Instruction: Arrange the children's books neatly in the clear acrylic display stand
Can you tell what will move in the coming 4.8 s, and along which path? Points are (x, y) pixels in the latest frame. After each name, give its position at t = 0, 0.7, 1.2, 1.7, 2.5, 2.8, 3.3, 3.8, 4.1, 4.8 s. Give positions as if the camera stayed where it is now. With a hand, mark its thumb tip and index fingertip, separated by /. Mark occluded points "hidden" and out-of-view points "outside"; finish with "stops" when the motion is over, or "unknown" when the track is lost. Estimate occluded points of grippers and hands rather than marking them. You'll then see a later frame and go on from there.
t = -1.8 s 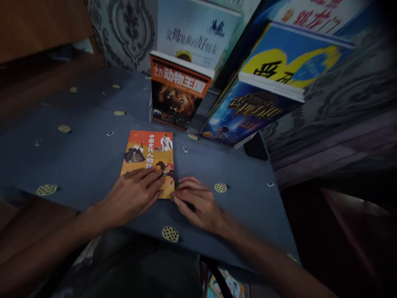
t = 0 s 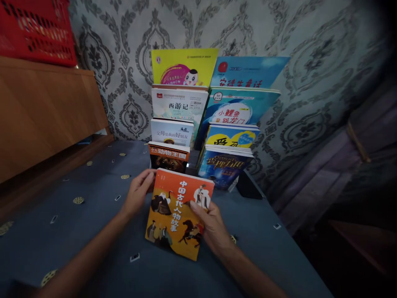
orange illustrated children's book: (179, 214) (187, 213) (186, 213) (193, 205) (180, 156) (175, 155) (165, 154) (166, 157) (173, 162) (173, 162)
left hand: (155, 172)/(158, 173) (150, 153)/(151, 149) (152, 153)/(152, 148) (155, 156)/(156, 149) (154, 154)/(157, 150) (156, 157)/(159, 150) (156, 162)/(154, 143) (157, 161)/(153, 151) (160, 162)/(157, 153) (160, 161)/(159, 154)
right hand: (190, 202)/(186, 196) (198, 203)/(191, 198) (197, 204)/(191, 199) (203, 199)/(199, 195) (185, 156)/(186, 152) (181, 152)/(181, 148) (173, 154)/(172, 145) (177, 157)/(175, 147) (185, 164)/(183, 155) (187, 164)/(187, 156)

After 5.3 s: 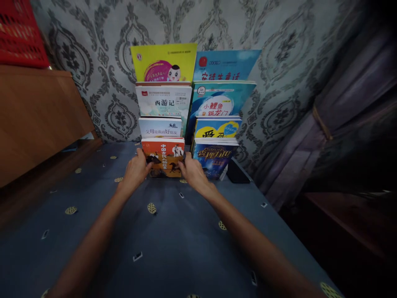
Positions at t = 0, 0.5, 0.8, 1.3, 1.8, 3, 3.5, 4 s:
left hand: (151, 162)/(146, 153) (154, 153)/(154, 135) (155, 154)/(156, 137) (150, 154)/(149, 150) (143, 148)/(144, 147) (145, 153)/(146, 143) (147, 153)/(156, 139) (145, 154)/(141, 140)
right hand: (181, 162)/(182, 156) (176, 155)/(179, 134) (176, 157)/(179, 140) (176, 157)/(178, 144) (179, 155)/(177, 137) (171, 166)/(175, 152) (174, 155)/(176, 138) (175, 155)/(175, 142)

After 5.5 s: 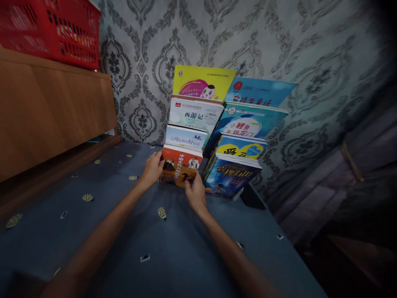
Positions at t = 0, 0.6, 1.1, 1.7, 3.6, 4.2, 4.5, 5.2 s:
left hand: (162, 160)/(166, 152) (162, 161)/(166, 157) (163, 162)/(165, 160) (162, 162)/(167, 156) (161, 165)/(167, 150) (161, 165)/(167, 150) (162, 165)/(166, 147) (154, 158)/(161, 145)
right hand: (187, 180)/(193, 168) (189, 180)/(192, 171) (190, 181)/(192, 178) (189, 181)/(192, 180) (190, 165)/(192, 163) (189, 165)/(192, 165) (189, 164)/(194, 159) (190, 164)/(200, 151)

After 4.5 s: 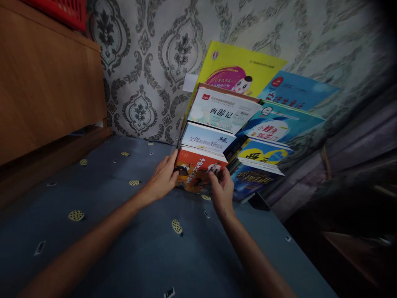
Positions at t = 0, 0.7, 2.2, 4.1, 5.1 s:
left hand: (176, 171)/(180, 148) (165, 161)/(172, 145) (170, 177)/(177, 169) (172, 166)/(180, 145) (176, 168)/(183, 145)
right hand: (210, 170)/(212, 163) (214, 172)/(225, 155) (200, 188)/(206, 176) unknown

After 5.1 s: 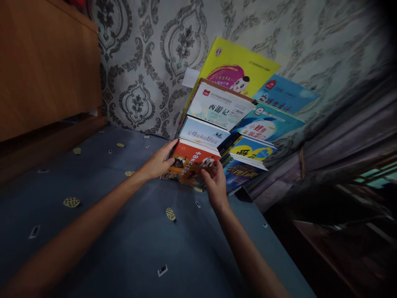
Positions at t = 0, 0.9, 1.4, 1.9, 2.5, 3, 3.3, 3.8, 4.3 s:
orange illustrated children's book: (192, 163) (192, 164) (190, 164) (187, 162) (184, 162) (183, 163) (183, 163) (184, 165) (187, 164)
left hand: (173, 160)/(181, 138) (174, 160)/(182, 138) (176, 161)/(182, 139) (175, 161)/(181, 139) (171, 161)/(180, 140) (171, 163)/(180, 138) (170, 162)/(181, 138) (170, 162)/(177, 139) (156, 150)/(164, 144)
right hand: (201, 168)/(208, 156) (204, 164)/(208, 152) (200, 157)/(201, 141) (186, 153)/(184, 141) (185, 154)/(185, 141) (185, 155)/(185, 141) (186, 155)/(184, 140) (188, 155)/(185, 138) (198, 167)/(196, 149)

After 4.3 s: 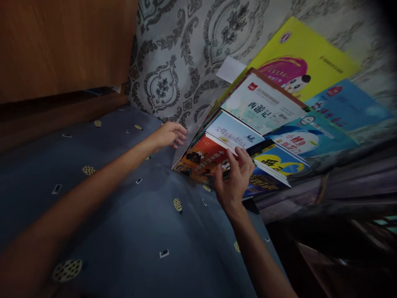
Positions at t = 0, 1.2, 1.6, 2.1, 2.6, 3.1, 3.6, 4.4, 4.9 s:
left hand: (177, 139)/(187, 135) (229, 203)/(231, 180) (226, 194)/(226, 172) (229, 195)/(231, 175) (227, 194)/(230, 174) (231, 194)/(230, 170) (230, 198)/(228, 174) (227, 202)/(227, 180) (250, 190)/(244, 165)
right hand: (219, 165)/(224, 147) (258, 203)/(263, 196) (250, 203)/(255, 194) (249, 204)/(253, 194) (248, 204)/(251, 193) (268, 200)/(269, 188) (268, 200)/(269, 188) (271, 202)/(263, 193) (285, 191)/(276, 179)

